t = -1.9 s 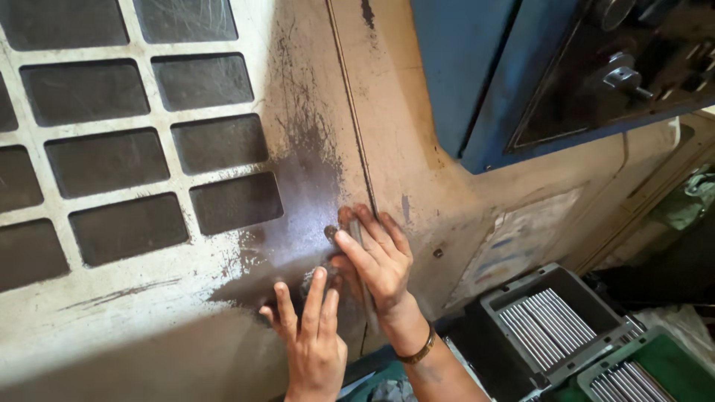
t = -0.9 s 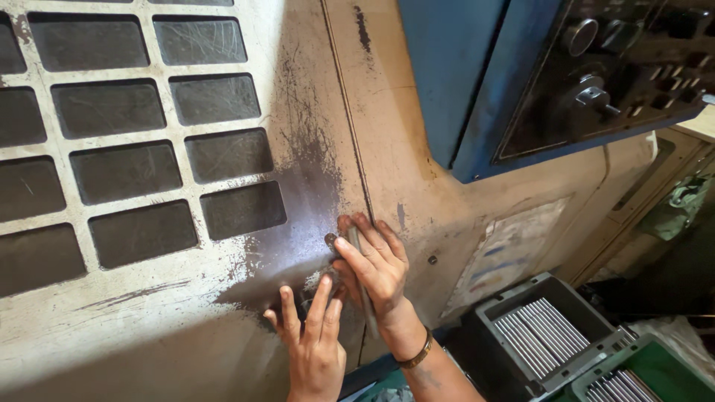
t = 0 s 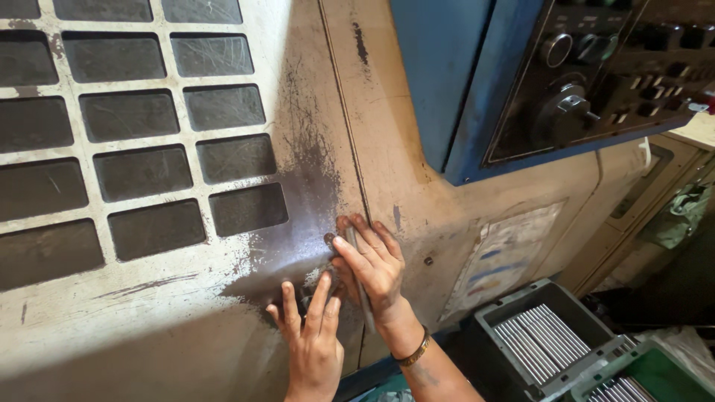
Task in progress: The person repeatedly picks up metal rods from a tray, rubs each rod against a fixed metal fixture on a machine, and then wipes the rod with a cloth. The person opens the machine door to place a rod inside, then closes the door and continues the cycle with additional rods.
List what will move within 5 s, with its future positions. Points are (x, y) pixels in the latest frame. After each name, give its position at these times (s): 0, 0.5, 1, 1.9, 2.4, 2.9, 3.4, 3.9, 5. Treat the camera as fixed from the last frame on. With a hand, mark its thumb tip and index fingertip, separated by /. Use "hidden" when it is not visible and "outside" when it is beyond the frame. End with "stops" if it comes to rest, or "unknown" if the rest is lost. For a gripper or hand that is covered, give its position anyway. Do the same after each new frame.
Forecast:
left hand: (330, 317)/(336, 298) (328, 321)/(339, 298) (328, 321)/(339, 302) (327, 324)/(346, 300) (327, 323)/(341, 287) stops

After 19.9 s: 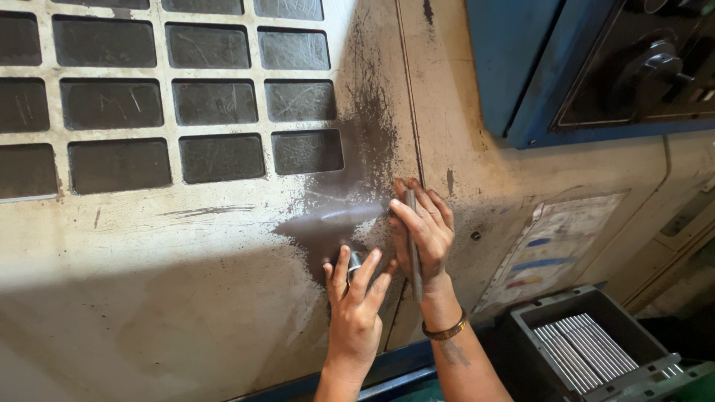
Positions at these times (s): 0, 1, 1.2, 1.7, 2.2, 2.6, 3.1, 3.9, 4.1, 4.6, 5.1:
sliding machine door with window grid: (222, 159) (222, 159) (222, 159) (222, 159) (222, 159) (222, 159) (222, 159) (214, 141) (215, 140) (204, 141) (183, 140)
dull metal rod: (415, 245) (413, 244) (414, 244) (414, 244) (415, 244) (414, 243) (414, 244) (475, 229) (486, 235) (500, 148) (381, 156)
left hand: (368, 292)/(390, 272) (368, 291)/(391, 272) (369, 290)/(390, 272) (368, 292)/(390, 273) (367, 294)/(391, 273) (368, 292)/(391, 272) (367, 294)/(389, 272) (363, 288)/(374, 250) (348, 271)/(357, 242) (336, 284)/(346, 246) (321, 280)/(330, 250)

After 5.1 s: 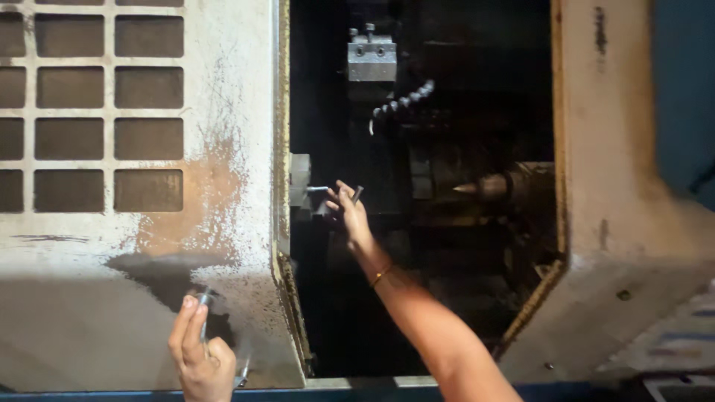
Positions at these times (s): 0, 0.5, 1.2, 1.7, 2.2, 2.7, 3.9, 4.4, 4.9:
sliding machine door with window grid: (71, 190) (71, 193) (71, 197) (70, 195) (76, 193) (76, 194) (78, 193) (132, 227) (251, 277)
dull metal rod: (356, 195) (358, 205) (346, 192) (336, 193) (327, 192) (329, 192) (329, 193) (340, 197) (340, 197)
shiny metal rod: (317, 189) (342, 191) (328, 218) (338, 205) (328, 205) (330, 207) (328, 206) (433, 252) outside
left hand: (203, 334)/(200, 309) (204, 335)/(203, 310) (203, 344)/(203, 317) (204, 342)/(206, 314) (205, 341)/(209, 309) (207, 343)/(210, 312) (206, 341)/(208, 308) (208, 346)/(198, 309) (233, 354)/(220, 318)
right hand: (342, 188)/(337, 181) (383, 184)/(366, 182) (359, 174)/(330, 186) (332, 201)/(358, 190) (309, 201)/(339, 188) (310, 203)/(342, 190) (305, 201)/(344, 183) (411, 266)/(404, 240) outside

